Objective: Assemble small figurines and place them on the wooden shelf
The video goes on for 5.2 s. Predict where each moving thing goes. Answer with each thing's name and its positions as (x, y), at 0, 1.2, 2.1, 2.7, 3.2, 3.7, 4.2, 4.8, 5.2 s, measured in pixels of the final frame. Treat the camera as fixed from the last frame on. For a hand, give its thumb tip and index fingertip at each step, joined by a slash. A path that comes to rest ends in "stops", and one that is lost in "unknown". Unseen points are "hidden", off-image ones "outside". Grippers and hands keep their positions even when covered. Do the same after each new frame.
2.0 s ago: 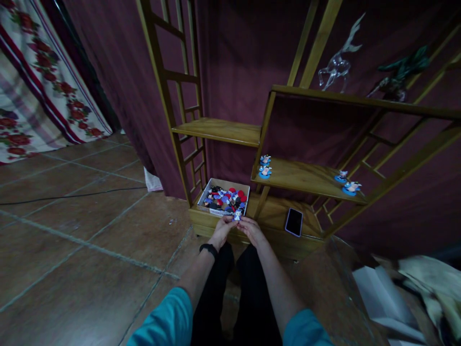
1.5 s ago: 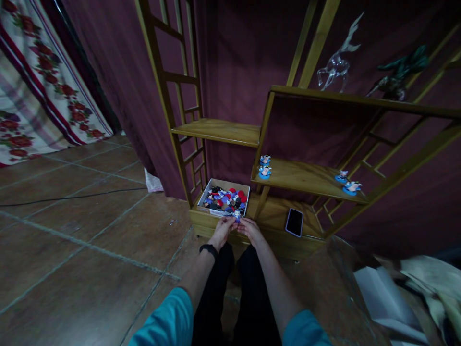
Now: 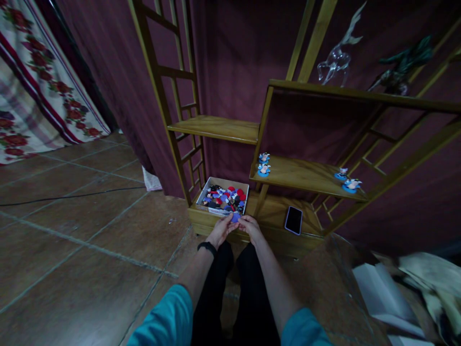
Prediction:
white figurine with purple base: (235, 217) (236, 214) (237, 217) (238, 217) (239, 219) (241, 218) (244, 218) stops
left hand: (232, 214)/(236, 218) (236, 220)/(233, 217) (236, 220)/(233, 216) (237, 222)/(235, 216) (237, 222)/(236, 215) (241, 226)/(239, 213) (238, 230)/(240, 214) (240, 228)/(241, 215) (237, 226)/(242, 215)

